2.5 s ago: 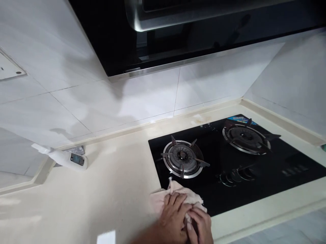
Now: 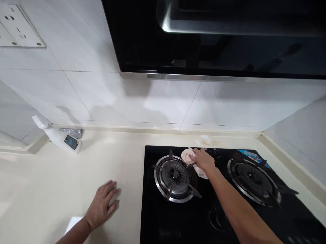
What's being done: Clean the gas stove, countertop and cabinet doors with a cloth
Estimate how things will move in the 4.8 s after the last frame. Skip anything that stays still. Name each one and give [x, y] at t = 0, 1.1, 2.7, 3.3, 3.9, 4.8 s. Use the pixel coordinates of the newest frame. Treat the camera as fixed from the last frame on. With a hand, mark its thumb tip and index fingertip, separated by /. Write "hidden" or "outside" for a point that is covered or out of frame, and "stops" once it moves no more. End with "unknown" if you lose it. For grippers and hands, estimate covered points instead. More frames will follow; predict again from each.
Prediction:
pink cloth with purple print: [194, 162] [143, 155] hidden [188, 228] outside outside
left hand: [115, 199]/[119, 191] [115, 202]/[119, 191] [69, 234]/[73, 223] outside/[71, 237] outside/[72, 237] outside/[51, 242]
right hand: [192, 155]/[195, 153] [135, 160]/[134, 155] unknown

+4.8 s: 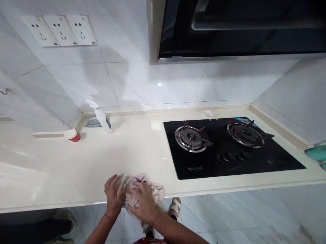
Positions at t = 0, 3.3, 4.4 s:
pink cloth with purple print: [144, 192] [148, 125] [102, 199]
left hand: [120, 186]/[120, 178] [157, 125]/[152, 120] [107, 206]/[113, 195]
right hand: [133, 205]/[131, 189] [183, 169]/[185, 161] [185, 167]/[184, 161]

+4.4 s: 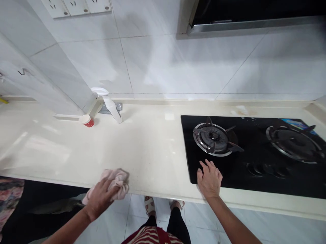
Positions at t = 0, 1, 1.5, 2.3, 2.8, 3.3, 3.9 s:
pink cloth with purple print: [110, 186] [200, 197] [105, 194] [150, 179] [145, 160] [139, 115] [128, 138]
left hand: [114, 192]/[120, 184] [210, 213]/[218, 208] [114, 197]/[117, 188] [134, 174]/[138, 167] [91, 174]/[92, 169] [92, 173]/[91, 166] [91, 173]/[91, 166]
right hand: [200, 169]/[200, 163] [282, 237]/[272, 229] [222, 205]/[217, 198] [174, 191]/[173, 180] [136, 165]/[138, 155] [129, 113]/[135, 110] [120, 139]/[123, 134]

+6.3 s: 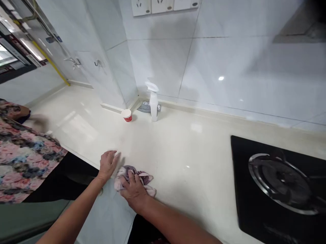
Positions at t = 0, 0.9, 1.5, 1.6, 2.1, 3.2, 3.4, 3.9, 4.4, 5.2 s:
pink cloth with purple print: [134, 182] [231, 225] [143, 167] [139, 180] [215, 191] [169, 117] [165, 130] [157, 123] [142, 127] [172, 124]
left hand: [117, 156]/[117, 153] [124, 161]/[123, 156] [122, 162]/[122, 156] [122, 162]/[121, 156] [123, 163]/[122, 157] [122, 165]/[122, 158] [122, 165]/[122, 158] [122, 165]/[122, 159] [122, 165]/[122, 159] [102, 154]/[98, 157]
right hand: [122, 194]/[122, 192] [215, 233]/[222, 216] [133, 179]/[133, 166] [127, 197]/[126, 181] [201, 187]/[209, 179] [159, 117]/[160, 113] [155, 130]/[156, 125] [147, 124]/[149, 119] [132, 134]/[132, 126] [163, 123]/[166, 118]

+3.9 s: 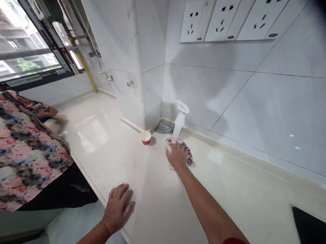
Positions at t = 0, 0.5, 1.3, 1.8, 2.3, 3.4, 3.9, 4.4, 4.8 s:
pink cloth with purple print: [180, 153] [162, 155] [200, 160] [200, 159] [200, 159] [149, 191] [92, 180] [126, 225] outside
small red paper cup: [146, 138] [146, 138] [146, 138] [110, 157] [138, 138] stops
left hand: [130, 201]/[132, 192] [130, 201]/[132, 193] [110, 179]/[105, 179] [118, 155]/[103, 153] [143, 144]/[130, 135] [161, 193]/[159, 178] [98, 175]/[96, 169] [124, 222]/[116, 212] outside
right hand: [168, 152]/[171, 146] [149, 160]/[150, 150] [187, 155]/[192, 149] stops

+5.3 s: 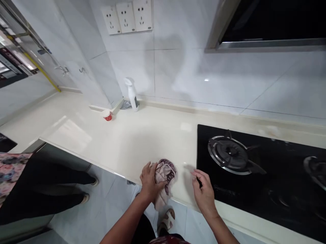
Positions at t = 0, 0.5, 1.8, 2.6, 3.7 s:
pink cloth with purple print: [165, 180] [154, 175] [190, 187] [197, 175] [216, 183]
left hand: [165, 182]/[159, 164] [138, 161]/[138, 157] [145, 159]/[145, 156] stops
right hand: [194, 176]/[190, 172] [145, 190]/[144, 174] [188, 200]/[186, 179] [196, 168]/[196, 157] [265, 192]/[259, 184]

